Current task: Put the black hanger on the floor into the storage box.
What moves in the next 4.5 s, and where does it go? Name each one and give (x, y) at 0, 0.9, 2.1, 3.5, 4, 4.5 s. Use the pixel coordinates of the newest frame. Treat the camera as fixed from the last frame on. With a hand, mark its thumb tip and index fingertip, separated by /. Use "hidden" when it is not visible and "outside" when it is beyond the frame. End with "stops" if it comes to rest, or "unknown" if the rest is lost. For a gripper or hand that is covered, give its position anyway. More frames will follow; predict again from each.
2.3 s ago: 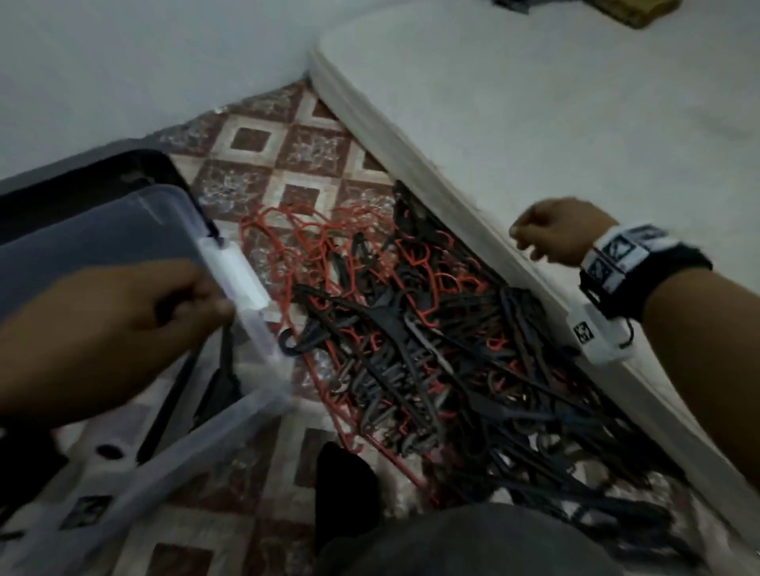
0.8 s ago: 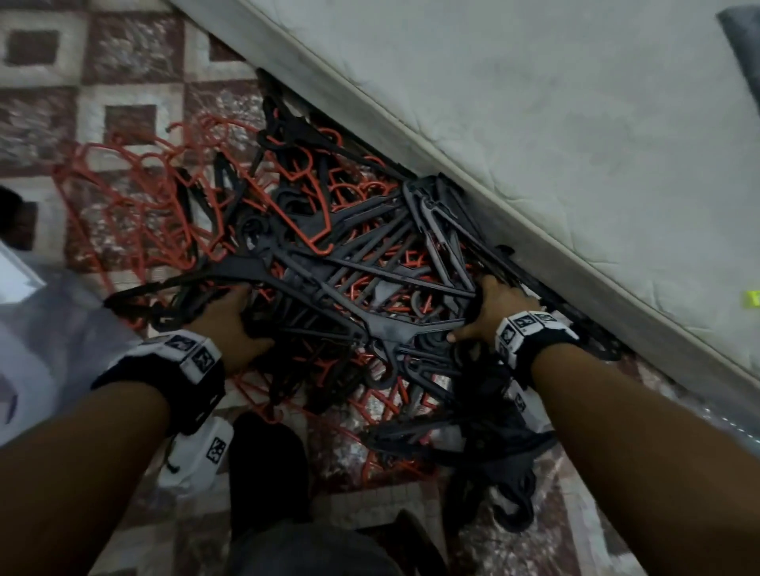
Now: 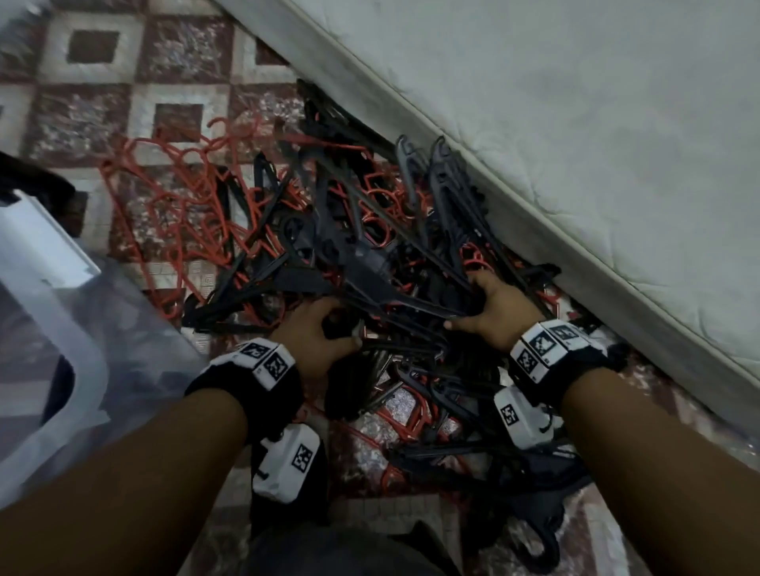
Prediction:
bunch of black hangers: (398, 279) (451, 226) (402, 219) (348, 254) (368, 203) (400, 114)
left hand: (362, 341)/(348, 307) (346, 267)/(335, 247) (360, 290)/(366, 268) (339, 319)/(339, 310) (366, 287)/(351, 275) (355, 236)/(335, 150)
right hand: (443, 328)/(458, 291) (450, 292)/(462, 279) (384, 295)/(406, 259) (358, 343)/(359, 299) (359, 349)/(356, 280) (337, 305)/(335, 267)

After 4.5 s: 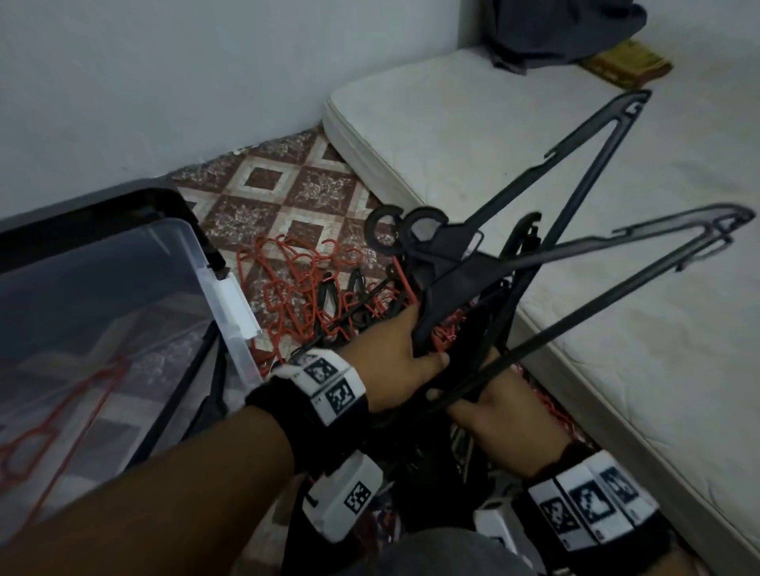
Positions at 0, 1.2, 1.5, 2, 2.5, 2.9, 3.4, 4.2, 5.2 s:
bunch of black hangers: (487, 297) outside outside outside outside outside outside outside outside
black hanger: hidden hidden hidden hidden hidden hidden hidden (33, 455) outside
left hand: (449, 352)/(443, 301) outside outside outside outside outside outside outside outside
right hand: (430, 390)/(436, 367) outside outside outside outside/(6, 387) outside outside outside outside

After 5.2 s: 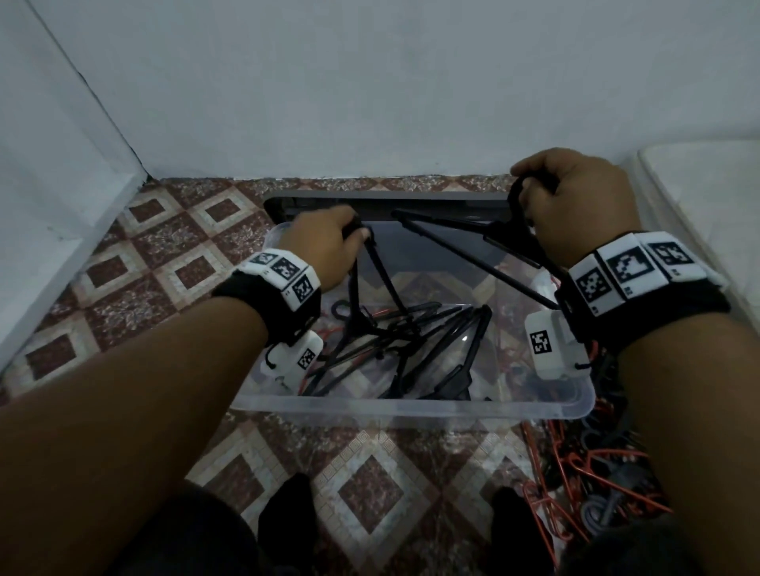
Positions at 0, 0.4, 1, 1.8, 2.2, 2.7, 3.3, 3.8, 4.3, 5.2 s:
bunch of black hangers: (499, 243) (485, 246) (467, 244) (477, 245) (456, 242) (462, 268) (482, 265) (500, 275) (486, 299) (523, 261)
black hanger: (374, 297) (342, 260) (319, 274) (370, 260) (391, 253) (428, 299) (430, 303) (366, 341) (456, 317) hidden
black hanger: hidden hidden hidden (424, 349) (424, 349) (424, 349) (424, 349) (424, 349) (421, 341) (417, 332)
left hand: (365, 227)/(350, 235) (283, 133)/(275, 148) (270, 139)/(285, 153) (280, 170)/(294, 184) (270, 207)/(274, 206) (350, 197)/(336, 194) (419, 240)/(431, 233) (391, 220)/(402, 227) (432, 232)/(447, 224) (381, 309)/(374, 305)
right hand: (531, 177)/(512, 171) (515, 177)/(492, 172) (509, 173)/(484, 167) (514, 179)/(492, 173) (475, 199)/(459, 187) (458, 216)/(449, 195) (511, 193)/(489, 191) (512, 213)/(492, 209) (472, 226)/(467, 216) (526, 190)/(516, 199)

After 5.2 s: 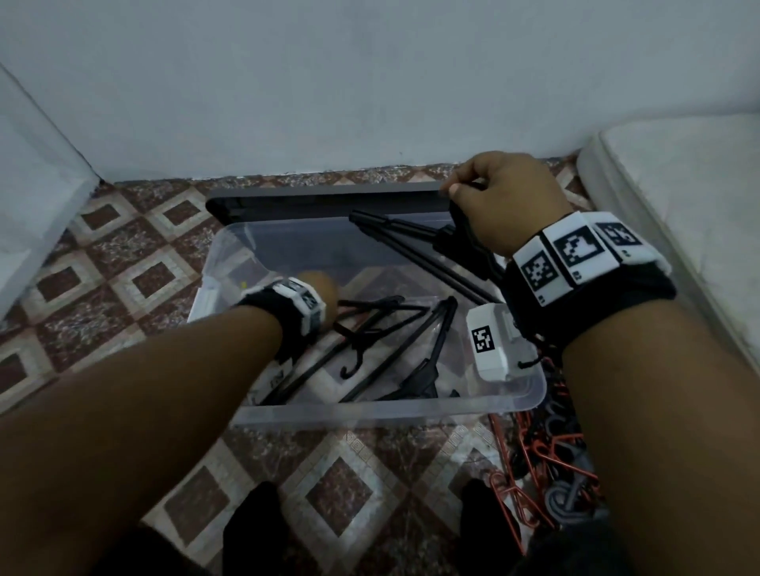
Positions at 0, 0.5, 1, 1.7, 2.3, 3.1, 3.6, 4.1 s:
bunch of black hangers: (457, 255) (443, 261) (398, 265) (425, 273) (444, 281) (398, 305) (409, 279) (393, 257)
black hanger: (362, 333) (280, 264) (331, 274) (330, 311) (254, 363) (369, 311) hidden hidden
black hanger: (332, 344) (332, 344) (332, 344) (332, 344) (332, 344) (332, 344) (332, 344) (320, 320)
left hand: (331, 310)/(326, 306) (147, 142)/(171, 194) (180, 176)/(203, 222) (355, 235)/(358, 228) (324, 246)/(338, 254) (296, 232)/(314, 233) (287, 329)/(276, 324) (303, 332)/(300, 325)
right hand: (454, 181)/(445, 191) (443, 186)/(442, 207) (377, 216)/(388, 227) (411, 203)/(407, 218) (458, 214)/(432, 214) (393, 240)/(386, 228) (404, 227)/(406, 220) (391, 209)/(393, 204)

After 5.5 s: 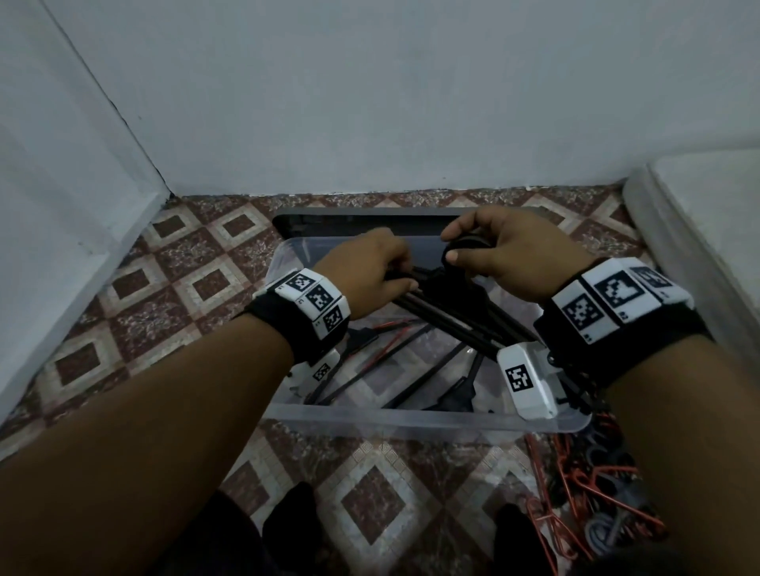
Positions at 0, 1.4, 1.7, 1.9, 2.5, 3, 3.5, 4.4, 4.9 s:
bunch of black hangers: (463, 306) (444, 267) (449, 281) (452, 276) (504, 289) (463, 307) (457, 302) (427, 314) (417, 286)
black hanger: (362, 350) (368, 341) (369, 341) (367, 326) (377, 307) (447, 311) hidden hidden hidden
left hand: (417, 287)/(409, 267) (345, 346)/(336, 343) (351, 347)/(348, 335) (344, 333)/(344, 330) (339, 274)/(342, 272) (425, 299)/(416, 283) (401, 293)/(406, 273) (385, 332)/(369, 318) (388, 295)/(380, 276)
right hand: (447, 254)/(444, 238) (465, 229)/(472, 224) (482, 244)/(492, 234) (476, 244)/(478, 234) (510, 199)/(496, 234) (457, 266)/(450, 235) (478, 261)/(472, 233) (453, 308)/(432, 277) (468, 283)/(478, 306)

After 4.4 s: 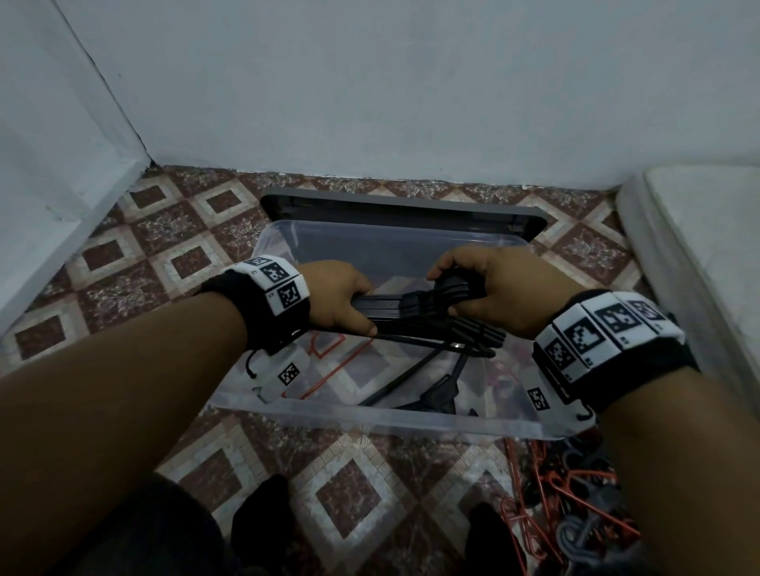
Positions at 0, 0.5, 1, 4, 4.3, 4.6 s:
bunch of black hangers: (422, 315) (412, 284) (433, 297) (435, 373) (451, 380) (451, 380)
left hand: (375, 328)/(358, 313) (381, 290)/(373, 269) (428, 323)/(400, 315) (416, 378)/(398, 369) (429, 347)/(425, 328) (560, 320)/(556, 304)
right hand: (449, 310)/(429, 276) (465, 283)/(473, 308) (500, 285)/(497, 295) (478, 320)/(479, 321) (484, 220)/(483, 232) outside

